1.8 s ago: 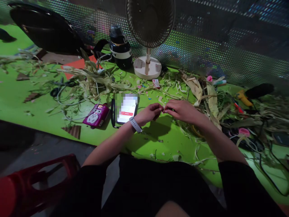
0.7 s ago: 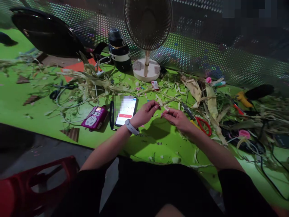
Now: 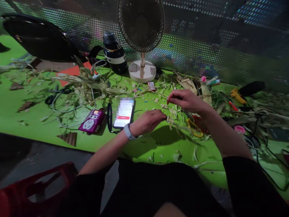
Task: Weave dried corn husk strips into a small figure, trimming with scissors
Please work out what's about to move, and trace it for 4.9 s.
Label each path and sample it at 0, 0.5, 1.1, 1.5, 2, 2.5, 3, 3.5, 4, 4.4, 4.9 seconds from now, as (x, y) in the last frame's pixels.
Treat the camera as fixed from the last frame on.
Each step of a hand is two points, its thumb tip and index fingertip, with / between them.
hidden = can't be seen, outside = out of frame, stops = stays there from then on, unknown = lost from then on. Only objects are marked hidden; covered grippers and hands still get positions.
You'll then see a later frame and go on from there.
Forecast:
woven corn husk figure: (170, 120) (157, 101) (161, 107) (172, 120) (158, 104) (172, 120) (158, 103) (157, 103) (160, 104) (159, 107) (156, 105)
left hand: (162, 118)/(165, 119) (154, 104)/(152, 105) (156, 110)/(159, 111) (165, 121)/(168, 122) (155, 107)/(156, 107) (165, 121)/(169, 122) (157, 105)/(155, 106) (154, 104)/(153, 105) (159, 108)/(158, 107) (159, 109)/(157, 107) (156, 107)/(155, 108)
right hand: (166, 104)/(167, 105) (165, 98)/(168, 103) (161, 110)/(164, 116) (162, 102)/(167, 105) (162, 111)/(161, 115) (167, 104)/(171, 107) (164, 106)/(166, 108) (161, 112)/(160, 116) (162, 109)/(165, 110) (157, 113)/(159, 115) (161, 112)/(160, 113)

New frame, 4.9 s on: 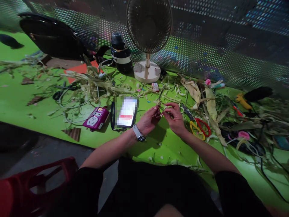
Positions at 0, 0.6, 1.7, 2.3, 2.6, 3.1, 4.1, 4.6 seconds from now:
woven corn husk figure: (159, 105) (161, 107) (164, 112) (164, 118) (162, 119) (164, 118) (167, 120) (168, 119)
left hand: (159, 107)/(158, 108) (160, 110)/(158, 110) (166, 114)/(165, 116) (165, 123)/(164, 118) (161, 124)/(162, 120) (160, 123)/(162, 122) (164, 123)/(166, 124) (164, 123)/(166, 123)
right hand: (164, 113)/(163, 113) (165, 108)/(169, 109) (166, 110)/(167, 113) (164, 120)/(165, 123) (162, 121)/(163, 123) (163, 117)/(165, 120) (173, 110)/(174, 116) (170, 114)/(171, 120)

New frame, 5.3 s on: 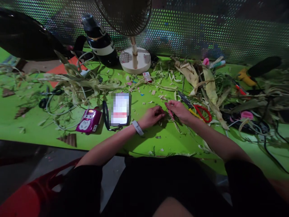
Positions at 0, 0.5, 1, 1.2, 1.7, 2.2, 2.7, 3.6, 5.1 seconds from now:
left hand: (165, 115)/(163, 115) (168, 122)/(168, 120) (167, 116)/(167, 118) (166, 116)/(167, 118) (165, 120)/(167, 121) (167, 115)/(163, 122) (165, 116)/(164, 119) (163, 119)/(162, 114) (163, 115)/(165, 114)
right hand: (165, 103)/(168, 108) (168, 100)/(170, 104) (170, 121)/(172, 117) (174, 122)/(177, 123) (163, 111)/(164, 111) (168, 115)/(166, 112) (169, 119)/(169, 120) (165, 120)/(164, 117) (165, 116)/(163, 115)

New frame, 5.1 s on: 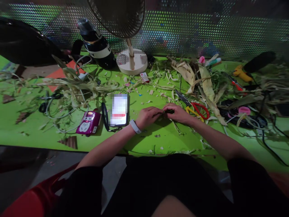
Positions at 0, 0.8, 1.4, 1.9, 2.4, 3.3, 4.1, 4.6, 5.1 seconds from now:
right hand: (164, 115)/(162, 114) (166, 114)/(163, 115) (164, 115)/(163, 116) (166, 115)/(164, 114) (165, 116)/(163, 117) (171, 115)/(171, 116) (174, 109)/(175, 110) (171, 114)/(172, 116) (171, 113)/(170, 114)

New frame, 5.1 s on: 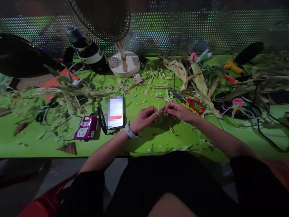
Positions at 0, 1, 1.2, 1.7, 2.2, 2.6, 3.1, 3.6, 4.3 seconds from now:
woven corn husk figure: (161, 112) (162, 112) (163, 113) (163, 111) (163, 112) (163, 114) (165, 115) stops
left hand: (160, 112)/(158, 115) (159, 115)/(163, 115) (159, 117)/(163, 116) (159, 114)/(158, 109) (163, 114)/(162, 114) (165, 117)/(163, 116) (165, 119)/(164, 117) (162, 118)/(161, 116) (164, 118)/(165, 117)

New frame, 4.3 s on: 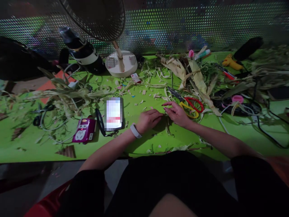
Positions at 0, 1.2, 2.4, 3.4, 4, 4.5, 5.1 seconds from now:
woven corn husk figure: (165, 115) (165, 113) (164, 112) (153, 108) (144, 100) (134, 92) (136, 92)
red and yellow handled scissors: (188, 104) (188, 104) (188, 104) (188, 104) (186, 105) (187, 101) (195, 100)
left hand: (162, 118)/(164, 117) (159, 116)/(160, 112) (158, 110)/(153, 115) (152, 108)/(150, 106) (142, 98)/(139, 97) (132, 93)/(129, 91) (133, 93)/(133, 90)
right hand: (164, 110)/(163, 107) (169, 112)/(168, 110) (179, 98)/(185, 104) (182, 89)/(181, 92) (186, 107)/(189, 103) (189, 105)/(190, 94) (190, 107)/(192, 101)

